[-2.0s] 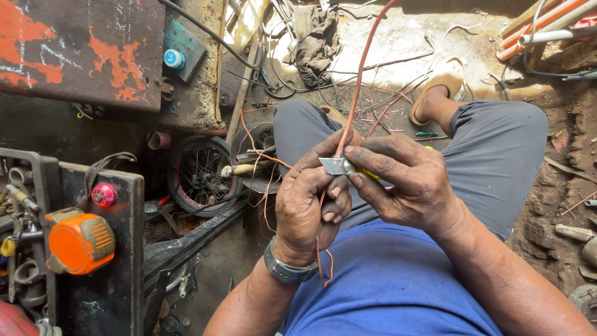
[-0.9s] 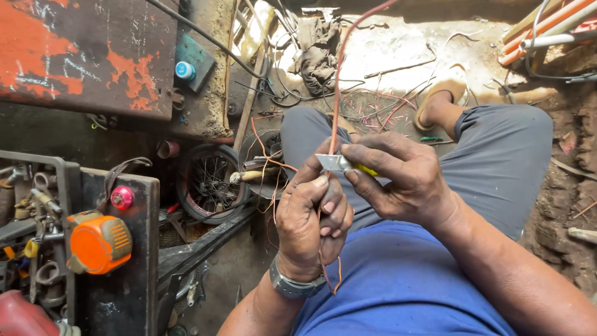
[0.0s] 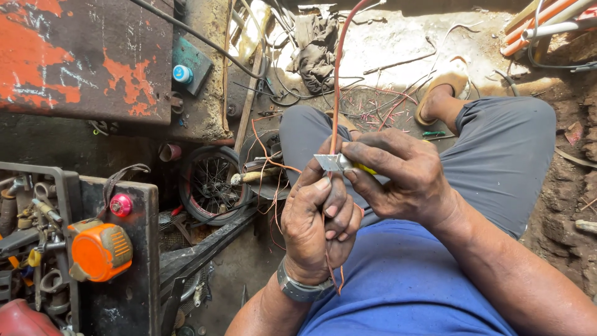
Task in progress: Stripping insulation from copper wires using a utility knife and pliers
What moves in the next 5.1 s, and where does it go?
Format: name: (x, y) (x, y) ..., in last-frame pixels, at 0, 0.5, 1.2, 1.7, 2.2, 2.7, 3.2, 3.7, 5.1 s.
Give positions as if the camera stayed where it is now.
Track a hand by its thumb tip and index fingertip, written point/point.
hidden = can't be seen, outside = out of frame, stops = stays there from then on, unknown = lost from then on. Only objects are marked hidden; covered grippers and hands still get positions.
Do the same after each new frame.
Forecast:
yellow and black utility knife: (364, 168) (368, 134) (392, 103) (370, 108) (355, 165) (378, 167) (460, 85) (485, 78) (406, 162)
red insulated copper wire: (333, 149) (330, 144) (306, 133) (305, 136) (333, 118) (355, 125) (380, 120) (426, 135) (381, 157)
left hand: (323, 181)/(337, 136) (321, 178)/(330, 138) (301, 164)/(309, 126) (298, 161)/(300, 116) (313, 105)/(320, 81) (317, 91)/(344, 88) (369, 130)/(380, 104) (406, 182)/(431, 139) (362, 186)/(375, 147)
right hand: (346, 169)/(346, 150) (351, 137)/(348, 122) (376, 102)/(374, 93) (351, 109)/(349, 94) (326, 155)/(327, 150) (348, 168)/(343, 163) (437, 55)/(445, 44) (479, 27)/(466, 38) (392, 166)/(382, 145)

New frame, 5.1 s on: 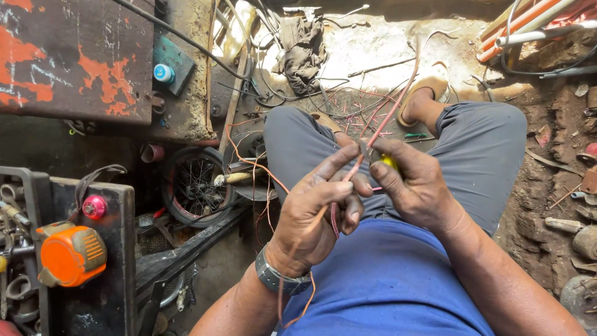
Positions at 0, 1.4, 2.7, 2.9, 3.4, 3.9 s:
yellow and black utility knife: (387, 162) (377, 178) (406, 149) (397, 166) (385, 177) (392, 164)
left hand: (343, 186)/(357, 147) (339, 193)/(356, 149) (340, 206)/(366, 160) (340, 201)/(363, 156) (338, 197)/(359, 148) (340, 203)/(355, 152)
right hand: (374, 166)/(363, 145) (364, 182)/(358, 159) (387, 150)/(385, 143) (380, 163)/(376, 148) (371, 177)/(373, 157) (374, 164)/(375, 148)

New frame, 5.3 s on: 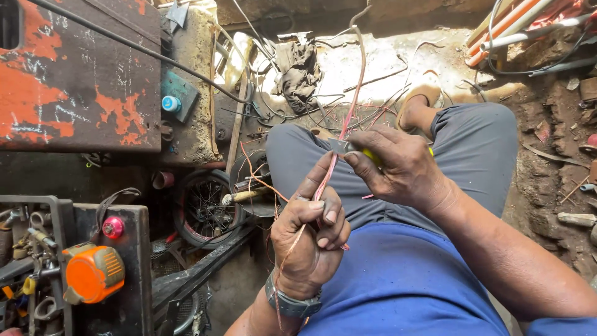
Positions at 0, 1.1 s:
red insulated copper wire: (334, 159) (317, 149)
left hand: (319, 205)/(334, 152) (301, 181)/(319, 138)
right hand: (350, 156)/(352, 142) (379, 125)/(366, 121)

